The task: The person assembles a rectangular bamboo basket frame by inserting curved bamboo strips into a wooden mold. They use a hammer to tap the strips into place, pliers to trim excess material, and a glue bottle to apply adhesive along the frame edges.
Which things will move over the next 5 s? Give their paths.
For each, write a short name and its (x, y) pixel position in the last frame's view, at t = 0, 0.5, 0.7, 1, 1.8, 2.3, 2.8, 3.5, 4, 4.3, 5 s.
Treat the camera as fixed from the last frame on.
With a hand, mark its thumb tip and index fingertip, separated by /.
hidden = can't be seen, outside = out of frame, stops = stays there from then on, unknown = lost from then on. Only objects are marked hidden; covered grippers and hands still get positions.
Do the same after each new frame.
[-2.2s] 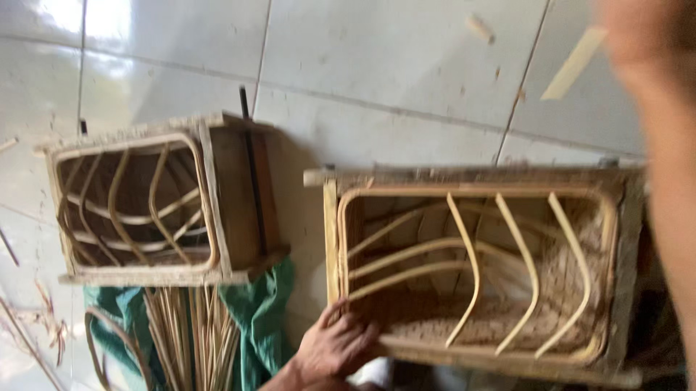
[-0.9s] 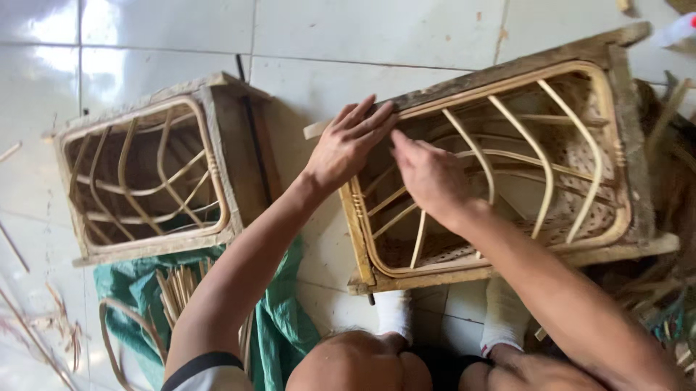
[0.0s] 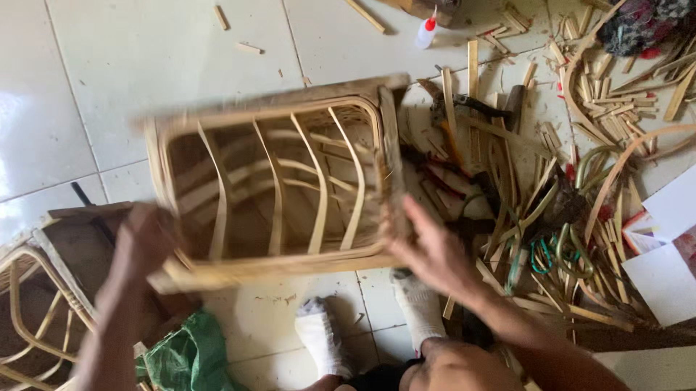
wooden mold with bamboo basket: (277, 185) (262, 147) (264, 142) (229, 156) (232, 160) (232, 164) (235, 169) (237, 166) (236, 167) (238, 153) (234, 160)
hammer: hidden (481, 248) (475, 247) (484, 221) (301, 115) (209, 11) (182, 21) (154, 55) (97, 150) (119, 193) (164, 208)
left hand: (160, 224)/(181, 220) (285, 245)/(218, 225) (295, 239)/(231, 222) (244, 265)/(189, 232) (225, 264)/(171, 229) (212, 267)/(161, 227) (206, 269)/(160, 230) (211, 269)/(164, 236) (191, 279)/(183, 256) (200, 278)/(189, 262) (171, 305)/(199, 273)
right hand: (394, 239)/(391, 209) (465, 267)/(489, 249) (467, 263)/(487, 245) (478, 244)/(475, 241) (299, 130)/(307, 121) (204, 28)/(232, 41) (173, 43)/(200, 53) (142, 72)/(161, 72) (91, 166)/(110, 159) (108, 211)/(114, 199) (153, 234)/(145, 215)

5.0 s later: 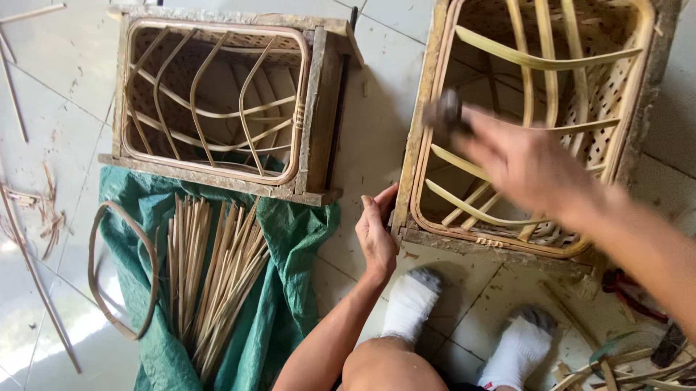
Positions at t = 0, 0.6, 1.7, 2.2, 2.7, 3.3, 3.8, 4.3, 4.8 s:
wooden mold with bamboo basket: (533, 119) (527, 119) (519, 117) (514, 120) (530, 131) (497, 123) (537, 126) (535, 121) (517, 101)
hammer: (451, 116) (463, 36) (516, 274) (598, 285) (584, 355) (551, 317) (568, 322) stops
red-handled pliers: (633, 295) (633, 295) (633, 295) (633, 295) (633, 295) (633, 295) (627, 284) (578, 262) (497, 227)
left hand: (364, 199)/(394, 186) (361, 198)/(390, 186) (359, 198)/(383, 188) (372, 200)/(384, 190) (425, 287)/(422, 290) (420, 236)/(423, 262) (437, 240)/(437, 259) (438, 232)/(433, 251) (444, 223)/(445, 245)
right hand: (466, 146)/(454, 116) (471, 63)/(466, 46) (534, 306)/(529, 272) (600, 308)/(608, 280) (574, 367)/(589, 362) (554, 339)/(565, 330) (624, 304)/(645, 290) (629, 283)/(626, 264) (536, 260)/(516, 250)

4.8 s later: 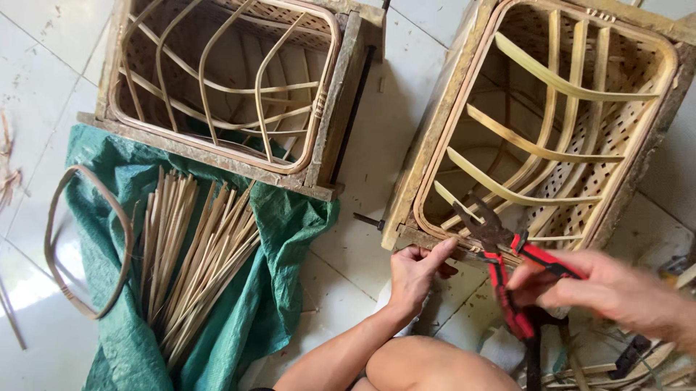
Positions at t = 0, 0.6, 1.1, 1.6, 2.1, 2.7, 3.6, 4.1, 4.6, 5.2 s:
wooden mold with bamboo basket: (544, 136) (545, 131) (547, 133) (553, 130) (574, 140) (567, 142) (565, 142) (561, 146) (574, 156) (542, 139)
red-handled pliers: (509, 258) (524, 221) (480, 219) (475, 220) (587, 235) (602, 270) outside (623, 349) (582, 345) (461, 210)
left hand: (450, 243)/(447, 263) (447, 255)/(439, 276) (448, 244)/(445, 262) (448, 245)/(448, 250) (444, 265)/(439, 267) (435, 247)/(487, 238) (453, 265)/(484, 234) (450, 261)/(492, 251) (426, 245)/(429, 219) (428, 241)/(401, 194)
right hand: (538, 295)/(519, 281) (549, 264)/(531, 237) (530, 233)/(505, 218) (519, 233)/(521, 226) (643, 277)/(605, 230) (653, 316)/(609, 268) (665, 360)/(663, 352) (599, 367)/(595, 355) (570, 365)/(565, 349) (464, 224)/(484, 247)

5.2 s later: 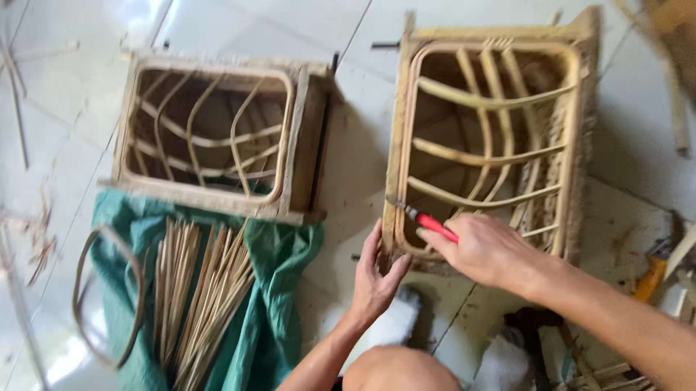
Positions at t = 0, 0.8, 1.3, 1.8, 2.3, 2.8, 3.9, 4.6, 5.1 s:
wooden mold with bamboo basket: (489, 150) (492, 154) (503, 151) (516, 144) (512, 144) (496, 148) (489, 164) (501, 169) (496, 176)
hammer: (533, 331) (533, 331) (593, 331) (448, 199) (417, 179) (675, 233) (610, 262) stops
red-handled pliers: (426, 222) (634, 270) (649, 263) stops
glue bottle with red cap: outside outside outside outside outside outside outside (675, 119) (529, 68)
left hand: (408, 256)/(380, 218) (412, 217)/(399, 200) (420, 216)/(399, 190) (424, 215)/(400, 184) (423, 212)/(399, 183) (415, 215)/(398, 198) (414, 224)/(395, 208) (416, 225)/(398, 189) (414, 234)/(389, 191)
right hand: (432, 234)/(457, 253) (605, 310)/(620, 302) (578, 342)/(584, 347) (478, 233)/(469, 203) (435, 202)/(430, 173) (644, 262)/(662, 247) outside (652, 141)/(676, 115) (522, 86)/(534, 54)

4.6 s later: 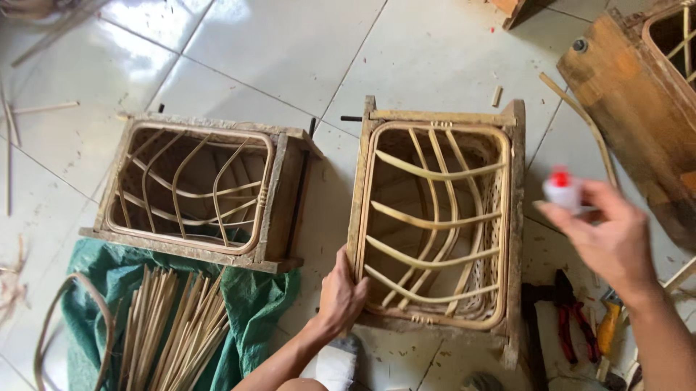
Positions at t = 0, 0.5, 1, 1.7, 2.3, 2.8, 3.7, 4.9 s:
glue bottle with red cap: (562, 192) (453, 144) (441, 141) (470, 144) (487, 144) (497, 147) (539, 153) (519, 216)
right hand: (546, 210)/(561, 190) (447, 159)/(455, 134) (439, 154)/(445, 132) (468, 159)/(475, 134) (482, 158)/(489, 132) (495, 162)/(503, 136) (535, 164)/(543, 145) (524, 213)/(515, 227)

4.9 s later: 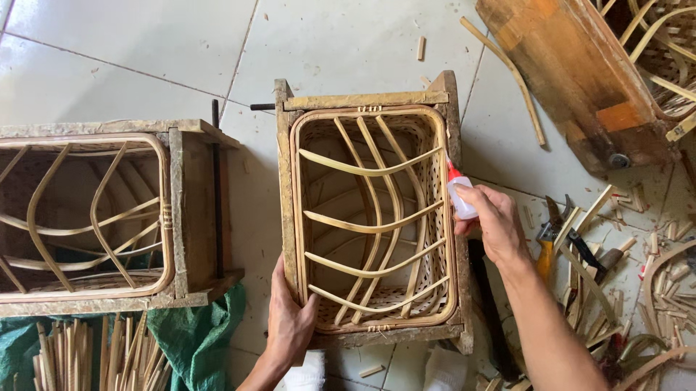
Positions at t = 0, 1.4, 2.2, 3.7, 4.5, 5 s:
glue bottle with red cap: (461, 193) (464, 284) (472, 333) (485, 356) (451, 351) (429, 354)
left hand: (314, 292)/(284, 248) (315, 296)/(280, 253) (316, 301)/(279, 258) (334, 345)/(289, 296) (326, 345)/(293, 290) (321, 342)/(292, 287)
right hand: (466, 193)/(458, 205) (470, 285)/(458, 290) (481, 333)/(463, 336) (488, 370)/(490, 341) (456, 366)/(458, 338) (436, 366)/(434, 341)

